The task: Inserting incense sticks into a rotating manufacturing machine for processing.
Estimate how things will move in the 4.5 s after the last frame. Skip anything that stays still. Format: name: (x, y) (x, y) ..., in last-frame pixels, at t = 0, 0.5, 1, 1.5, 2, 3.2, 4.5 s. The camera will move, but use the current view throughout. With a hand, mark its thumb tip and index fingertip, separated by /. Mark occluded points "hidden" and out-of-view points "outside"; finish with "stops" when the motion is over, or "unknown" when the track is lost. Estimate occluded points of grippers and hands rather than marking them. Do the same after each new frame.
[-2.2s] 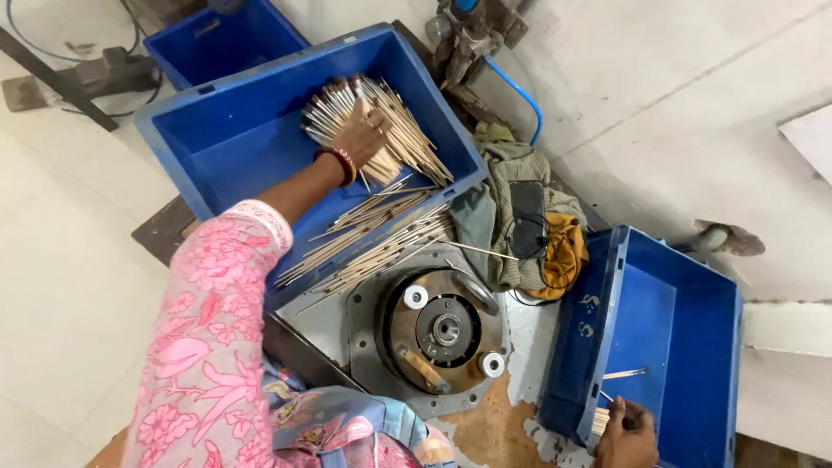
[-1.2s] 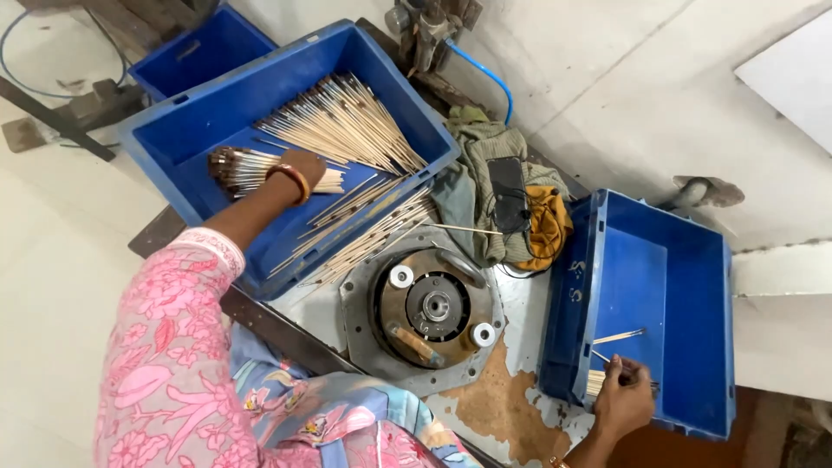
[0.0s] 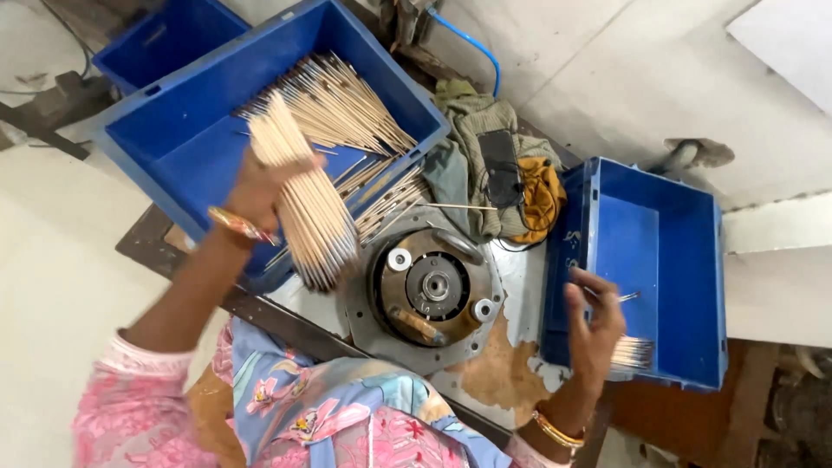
large bundle of dark-tipped wooden sticks: (303, 195) (369, 336) (375, 328) (344, 330) (355, 326) stops
left hand: (319, 166)/(307, 150) (392, 315)/(400, 294) (401, 320)/(406, 294) (369, 304)/(369, 295) (384, 310)/(385, 277) stops
right hand: (571, 286)/(579, 274) (377, 274)/(380, 266) (413, 305)/(421, 305) (484, 299)/(477, 294) (467, 286)/(453, 292) (473, 305)/(470, 300) (444, 303)/(439, 286)

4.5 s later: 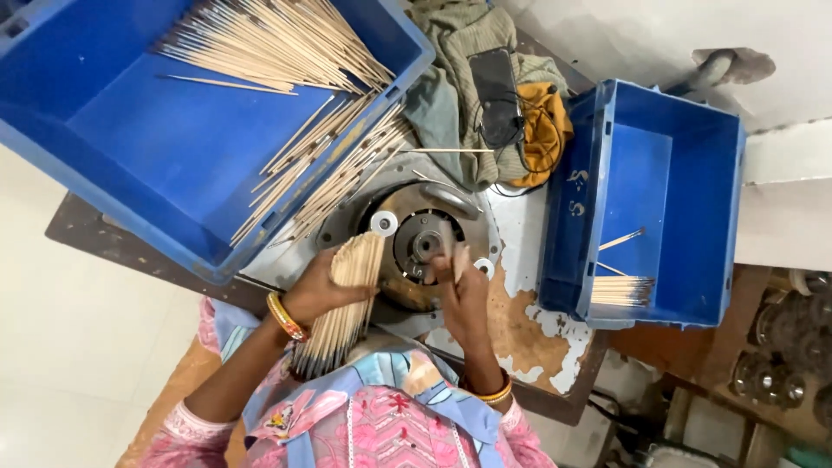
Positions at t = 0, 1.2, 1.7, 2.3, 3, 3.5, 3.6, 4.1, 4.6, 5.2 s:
large bundle of dark-tipped wooden sticks: (342, 302) (343, 300) (346, 303) (326, 303) (324, 298) (344, 296) (336, 291) (343, 297) (328, 296) (341, 289)
small bunch of dark-tipped wooden sticks: (455, 255) (442, 238) (408, 278) (428, 241) (425, 235) (474, 267) (456, 238) (438, 267) (433, 241) (451, 234)
left hand: (373, 285)/(369, 252) (373, 277)/(373, 258) (385, 301)/(387, 257) (351, 274)/(343, 244) (347, 274)/(345, 250) (375, 282)/(376, 244) (370, 271)/(368, 248) (372, 286)/(371, 247) (344, 267)/(347, 253) (373, 271)/(369, 249)
right hand: (435, 269)/(428, 251) (461, 260)/(459, 248) (415, 279)/(413, 269) (441, 252)/(436, 238) (443, 253)/(445, 232) (450, 273)/(450, 260) (465, 259)/(468, 243) (416, 269)/(414, 254) (441, 253)/(443, 234) (463, 258)/(463, 242)

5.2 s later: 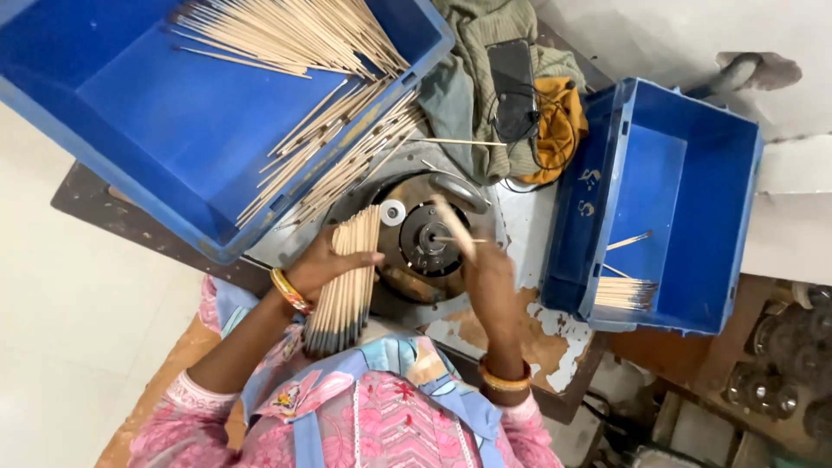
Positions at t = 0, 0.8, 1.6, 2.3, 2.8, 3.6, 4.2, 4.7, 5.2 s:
large bundle of dark-tipped wooden sticks: (345, 281) (347, 280) (353, 285) (352, 292) (331, 290) (329, 291) (339, 289) (365, 283) (339, 287)
small bunch of dark-tipped wooden sticks: (458, 230) (456, 231) (454, 234) (433, 277) (427, 241) (425, 239) (425, 237) (397, 275) (426, 237)
left hand: (377, 264)/(374, 241) (380, 267)/(376, 242) (386, 284)/(387, 257) (385, 295)/(394, 255) (360, 276)/(355, 234) (355, 274)/(354, 246) (366, 256)/(365, 243) (391, 293)/(396, 250) (358, 273)/(356, 253)
right hand: (468, 256)/(469, 239) (465, 252)/(470, 242) (460, 257)/(461, 241) (429, 290)/(426, 272) (440, 253)/(441, 239) (438, 254)/(441, 237) (447, 255)/(448, 231) (411, 281)/(418, 269) (444, 254)/(443, 231)

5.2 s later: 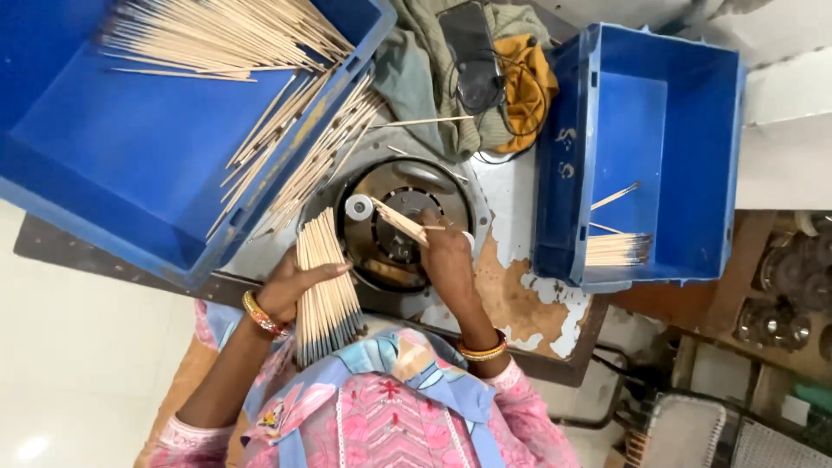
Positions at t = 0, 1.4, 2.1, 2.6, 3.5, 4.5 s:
small bunch of dark-tipped wooden sticks: (407, 226) (418, 237) (376, 271) (405, 232) (425, 237) (374, 276)
left hand: (341, 272)/(339, 252) (341, 271)/(337, 259) (341, 288)/(348, 255) (343, 284)/(338, 250) (351, 285)/(351, 256) (369, 297)/(377, 255)
right hand: (428, 241)/(424, 217) (441, 263)/(445, 235) (395, 291)/(397, 269) (425, 247)/(422, 235) (425, 250)/(423, 227) (387, 291)/(388, 269)

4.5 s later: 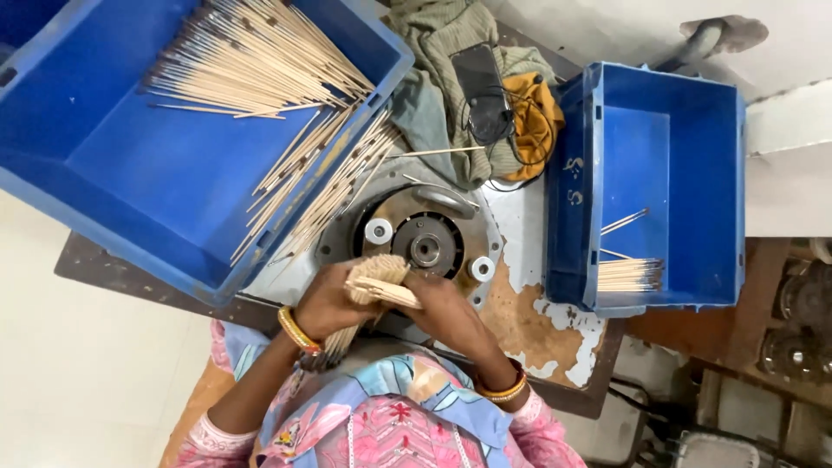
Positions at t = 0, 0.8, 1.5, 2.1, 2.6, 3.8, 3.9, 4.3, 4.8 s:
large bundle of dark-tipped wooden sticks: (358, 302) (357, 304) (348, 308) (337, 301) (357, 302) (334, 313) (337, 307) (356, 296) (342, 306)
small bunch of dark-tipped wooden sticks: (390, 291) (393, 288) (432, 261) (418, 242) (453, 276) (422, 250) (423, 244) (480, 266) (429, 254)
left hand: (385, 312)/(393, 270) (387, 305)/(395, 264) (374, 306)/(370, 267) (350, 287)/(353, 277) (385, 301)/(378, 267) (347, 296)/(351, 284) (352, 296)/(355, 279) (380, 289)/(379, 272) (361, 297)/(359, 274)
right hand: (403, 305)/(404, 284) (400, 300)/(401, 275) (433, 261)/(437, 244) (436, 263)/(438, 236) (431, 300)/(433, 279) (438, 263)/(438, 233) (434, 265)/(434, 241) (443, 287)/(451, 269) (432, 267)/(430, 245)

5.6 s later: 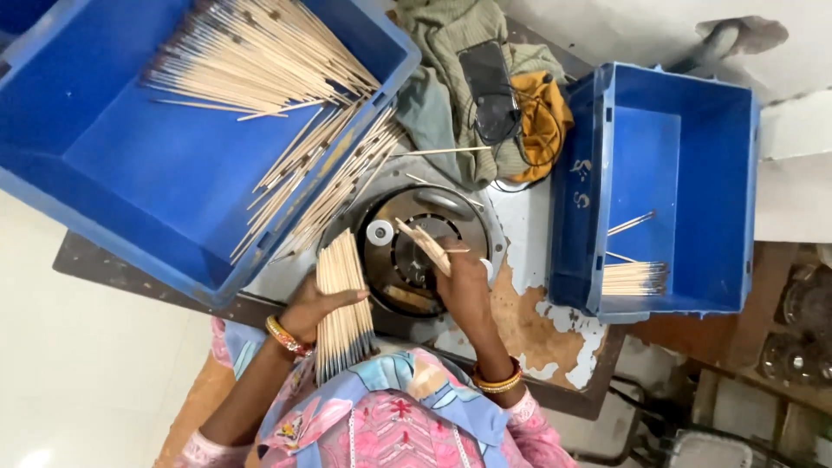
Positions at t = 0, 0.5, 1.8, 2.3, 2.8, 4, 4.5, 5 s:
large bundle of dark-tipped wooden sticks: (343, 307) (354, 304) (360, 307) (349, 304) (361, 311) hidden hidden (298, 327)
small bunch of dark-tipped wooden sticks: (430, 248) (434, 251) (441, 268) (430, 255) (452, 282) (486, 297) (519, 269) (634, 267)
left hand: (360, 296)/(359, 272) (378, 289)/(379, 276) (381, 311)/(382, 276) (370, 287)/(367, 264) (382, 309)/(386, 290) unknown
right hand: (439, 268)/(437, 250) (453, 268)/(457, 246) (437, 268)/(438, 248) (443, 265)/(444, 241) (426, 278)/(431, 274) (468, 306)/(456, 295) (513, 294)/(516, 273) (600, 266)/(601, 253)

